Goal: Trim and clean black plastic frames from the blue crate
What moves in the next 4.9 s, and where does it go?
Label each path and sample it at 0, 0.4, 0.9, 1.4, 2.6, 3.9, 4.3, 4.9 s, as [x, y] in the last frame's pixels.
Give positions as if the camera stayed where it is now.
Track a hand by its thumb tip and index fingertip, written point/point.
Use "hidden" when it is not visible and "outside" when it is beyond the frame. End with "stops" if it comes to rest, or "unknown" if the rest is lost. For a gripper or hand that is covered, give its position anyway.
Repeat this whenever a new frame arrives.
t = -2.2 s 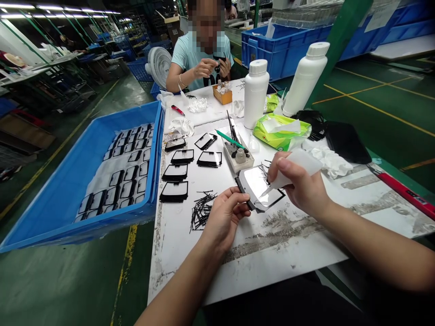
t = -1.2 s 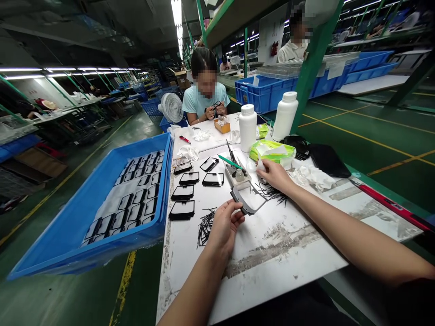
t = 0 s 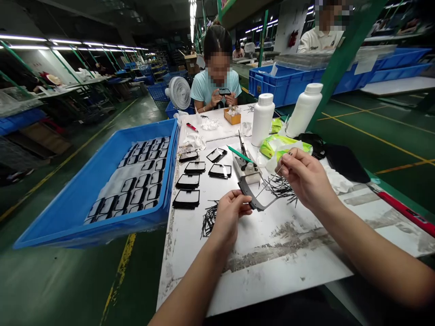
black plastic frame with clear window: [258, 191] [261, 192] [262, 193] [263, 194] [257, 191] [280, 205] [248, 178] [276, 204]
small translucent squeeze bottle with needle tip: [274, 164] [274, 164] [274, 164] [274, 164] [274, 164] [274, 164] [274, 164] [296, 150]
left hand: [253, 198]/[244, 199] [254, 198]/[246, 199] [254, 198]/[246, 199] [256, 200]/[249, 200] [252, 199]/[244, 198] [259, 224]/[264, 219] [243, 194]/[236, 193] [265, 209]/[258, 206]
right hand: [283, 157]/[291, 167] [278, 162]/[286, 171] [276, 162]/[284, 171] [282, 158]/[290, 167] [285, 145]/[290, 152] [292, 173]/[269, 162] [277, 163]/[290, 150] [288, 153]/[285, 145]

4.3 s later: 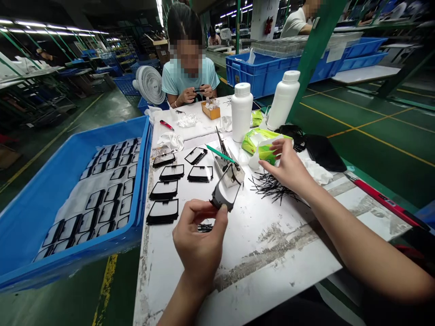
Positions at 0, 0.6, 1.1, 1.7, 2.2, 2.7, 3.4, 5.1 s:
black plastic frame with clear window: [227, 188] [262, 213] [268, 217] [267, 218] [267, 218] [267, 218] [259, 212] [242, 205]
small translucent squeeze bottle with needle tip: [256, 161] [279, 152] [287, 176] [286, 178] [286, 178] [287, 178] [281, 151] hidden
left hand: [224, 209]/[214, 210] [250, 221]/[242, 217] [257, 224]/[246, 219] [257, 224]/[247, 220] [257, 223]/[247, 220] [257, 224]/[248, 221] [248, 221]/[241, 218] [239, 209]/[229, 205]
right hand: [260, 162]/[272, 147] [270, 156]/[266, 146] [274, 167]/[269, 188] [271, 169]/[267, 189] [270, 170]/[266, 189] [271, 170]/[267, 188] [269, 150]/[259, 144] [265, 143]/[268, 156]

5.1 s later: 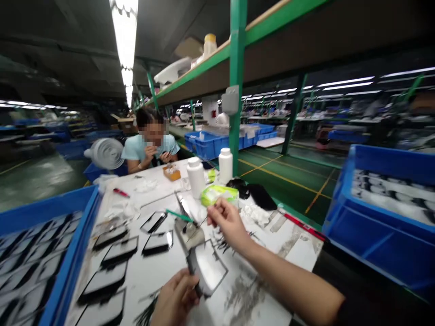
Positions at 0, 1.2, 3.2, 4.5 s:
black plastic frame with clear window: [207, 267] [216, 269] [211, 267] [216, 268]
left hand: [203, 273]/[195, 272] [206, 281]/[200, 283] [203, 274]/[198, 275] [207, 283]/[201, 283]
right hand: [211, 205]/[218, 212] [206, 220]/[218, 226] [200, 219]/[211, 225] [205, 223]/[217, 226]

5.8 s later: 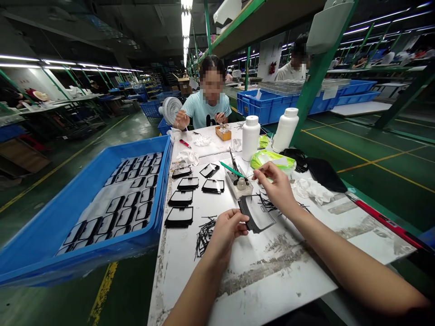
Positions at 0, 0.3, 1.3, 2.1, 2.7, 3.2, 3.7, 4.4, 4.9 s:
black plastic frame with clear window: [257, 213] [251, 208] [245, 206] [245, 207] [246, 207] [245, 206] [246, 206] [246, 204] [245, 202]
left hand: [249, 219]/[242, 217] [244, 214]/[237, 212] [238, 212]/[231, 211] [238, 212]/[231, 210] [239, 212]/[232, 211] [239, 211]/[233, 210] stops
right hand: [255, 172]/[258, 174] [253, 181]/[250, 176] [249, 189]/[244, 189] [254, 175]/[242, 168] [268, 170]/[253, 161] [260, 179]/[241, 174] [260, 180]/[242, 177] [260, 178]/[242, 175] [262, 176]/[243, 173]

